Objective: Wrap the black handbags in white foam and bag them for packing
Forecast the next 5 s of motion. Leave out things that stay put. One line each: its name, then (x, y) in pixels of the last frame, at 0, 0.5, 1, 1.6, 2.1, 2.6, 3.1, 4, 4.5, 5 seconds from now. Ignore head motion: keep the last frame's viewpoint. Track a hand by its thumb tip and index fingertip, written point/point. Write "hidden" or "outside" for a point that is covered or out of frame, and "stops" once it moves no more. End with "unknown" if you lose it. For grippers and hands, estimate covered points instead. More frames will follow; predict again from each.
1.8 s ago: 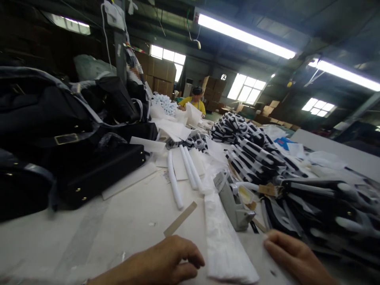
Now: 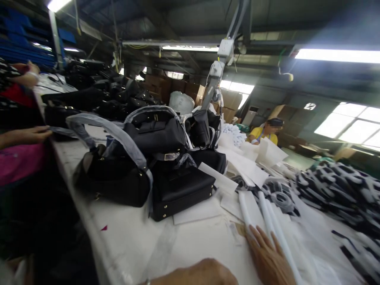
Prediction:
black handbag with gold clasp: (181, 190) (184, 185) (193, 177) (235, 140) (257, 160) (294, 196) outside outside outside outside

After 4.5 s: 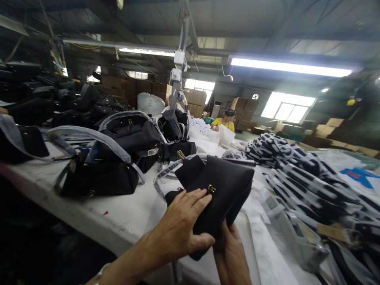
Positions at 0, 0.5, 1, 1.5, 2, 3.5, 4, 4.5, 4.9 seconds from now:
black handbag with gold clasp: (214, 198) (202, 232) (200, 227) (201, 228) (201, 226) (198, 233) (197, 230) (197, 233) (197, 228)
left hand: (210, 238)/(212, 197) (195, 264)/(199, 238) (181, 231)/(194, 223) (186, 232)/(195, 224) (196, 265)/(205, 240) (193, 243)/(201, 243) (200, 232)/(206, 234) (198, 226)/(202, 233) (196, 227)/(202, 235)
right hand: (222, 216)/(216, 207) (225, 266)/(220, 253) (220, 247)/(218, 240) (224, 240)/(210, 231) (207, 256)/(203, 231) (213, 250)/(203, 237) (210, 199)/(206, 204) (203, 184)/(205, 188) (209, 181)/(212, 188)

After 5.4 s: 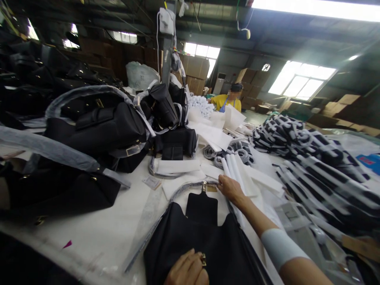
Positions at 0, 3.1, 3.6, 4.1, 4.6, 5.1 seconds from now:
black handbag with gold clasp: (195, 244) (199, 203) (199, 203) (200, 218) (202, 243) (201, 251)
wide white foam sheet: (213, 137) (213, 137) (212, 135) (218, 133) (211, 245) (207, 246)
right hand: (220, 184)/(218, 183) (213, 143)/(212, 138) (213, 140)/(211, 139) (233, 160)/(233, 162) outside/(200, 258) outside/(195, 260)

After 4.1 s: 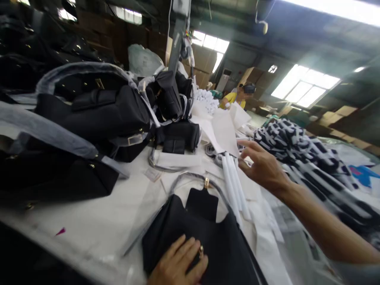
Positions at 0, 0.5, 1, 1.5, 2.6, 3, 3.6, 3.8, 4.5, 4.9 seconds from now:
black handbag with gold clasp: (197, 216) (198, 242) (197, 250) (198, 247) (198, 247) (198, 247) (198, 247) (198, 247) (203, 258) (196, 244)
wide white foam sheet: (225, 133) (211, 256) (209, 259) (206, 254) (201, 250) (200, 253) (204, 245) (203, 250) (211, 239) (223, 245)
right hand: (239, 162)/(239, 164) outside/(197, 258) outside/(193, 261) outside/(187, 265) outside/(200, 261) (205, 267)/(207, 267) (206, 264)/(200, 257) (207, 263)/(201, 254) (222, 261)/(214, 244) (223, 257)/(212, 246)

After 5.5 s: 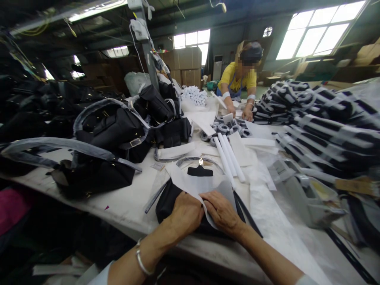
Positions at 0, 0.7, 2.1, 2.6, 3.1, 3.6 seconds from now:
wide white foam sheet: (201, 190) (197, 196) (195, 199) stops
right hand: (205, 202)/(198, 199) (200, 210)/(194, 202) (198, 213)/(196, 211) (197, 212)/(196, 212) (199, 208)/(196, 211) (206, 203)/(202, 206)

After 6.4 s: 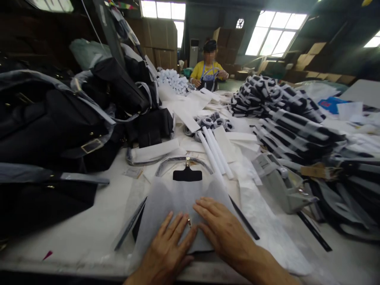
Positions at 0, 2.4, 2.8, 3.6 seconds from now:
wide white foam sheet: (183, 212) (190, 198) (188, 202) (182, 212)
narrow white foam strip: (224, 144) (222, 138) (226, 129) (220, 150)
right hand: (202, 223)/(192, 211) (226, 145)/(228, 135) (232, 139)/(234, 136) (188, 204)/(180, 194)

